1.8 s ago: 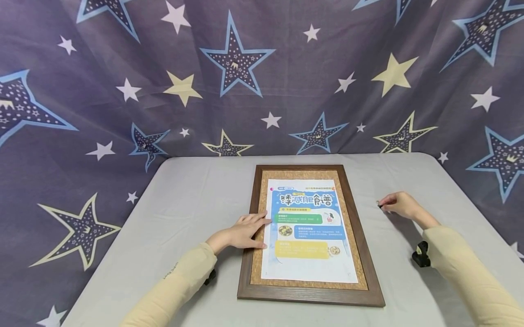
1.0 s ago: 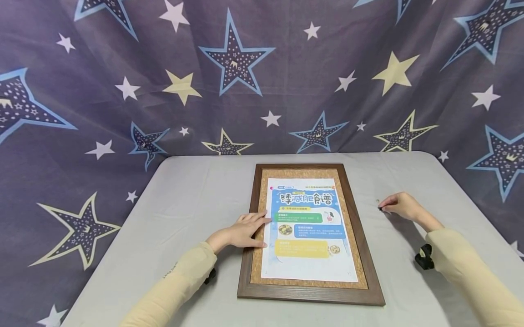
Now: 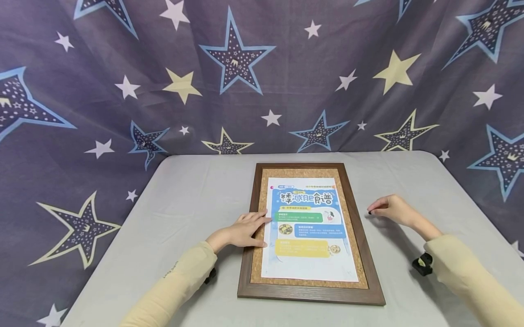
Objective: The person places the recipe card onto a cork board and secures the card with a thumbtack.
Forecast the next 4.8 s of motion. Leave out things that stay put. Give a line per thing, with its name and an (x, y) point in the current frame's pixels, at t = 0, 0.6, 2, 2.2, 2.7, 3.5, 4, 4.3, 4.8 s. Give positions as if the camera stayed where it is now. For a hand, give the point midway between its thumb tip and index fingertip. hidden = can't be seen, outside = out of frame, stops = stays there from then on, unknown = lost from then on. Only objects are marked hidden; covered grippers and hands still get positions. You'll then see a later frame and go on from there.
black thumbtack: (369, 213) (359, 223) (350, 261) (351, 265) (353, 271) (354, 275) stops
right hand: (365, 210) (355, 220) (346, 258) (345, 262) (347, 268) (348, 272) stops

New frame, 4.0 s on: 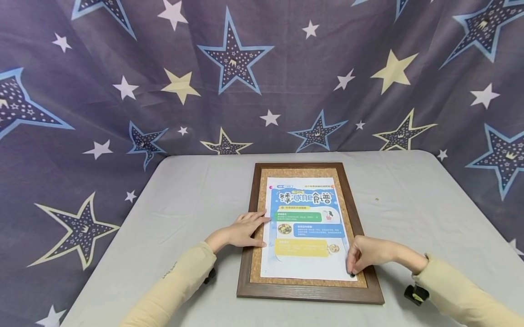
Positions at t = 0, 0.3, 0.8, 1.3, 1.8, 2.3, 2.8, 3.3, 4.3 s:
right hand: (346, 271) (345, 271) (345, 271) (344, 272) (343, 271) (340, 262) (341, 241) (346, 220) (362, 203)

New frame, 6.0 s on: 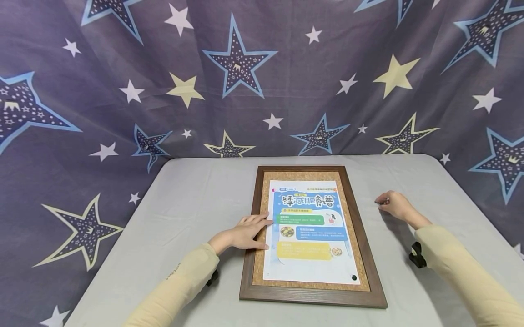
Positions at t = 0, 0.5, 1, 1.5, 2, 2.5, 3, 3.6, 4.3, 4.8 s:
silver thumbtack: (378, 203) (378, 205) (378, 205) (374, 204) (359, 207) (341, 219) (323, 232) (301, 251) (279, 268) (272, 274)
right hand: (371, 205) (371, 204) (371, 203) (369, 202) (354, 206) (336, 216) (318, 229) (295, 248) (274, 265) (266, 270)

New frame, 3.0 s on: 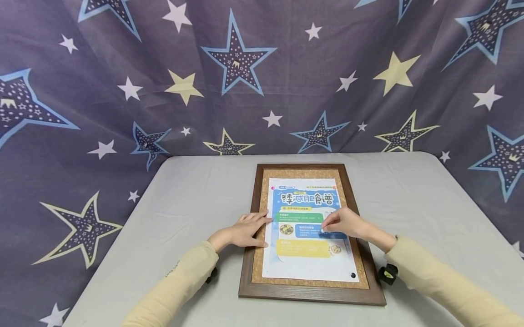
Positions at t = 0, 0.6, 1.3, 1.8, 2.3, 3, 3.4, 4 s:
silver thumbtack: (323, 230) (300, 249) (278, 266) (271, 272) (268, 273) (267, 273) (267, 273) hidden
right hand: (317, 228) (294, 247) (273, 263) (266, 268) stops

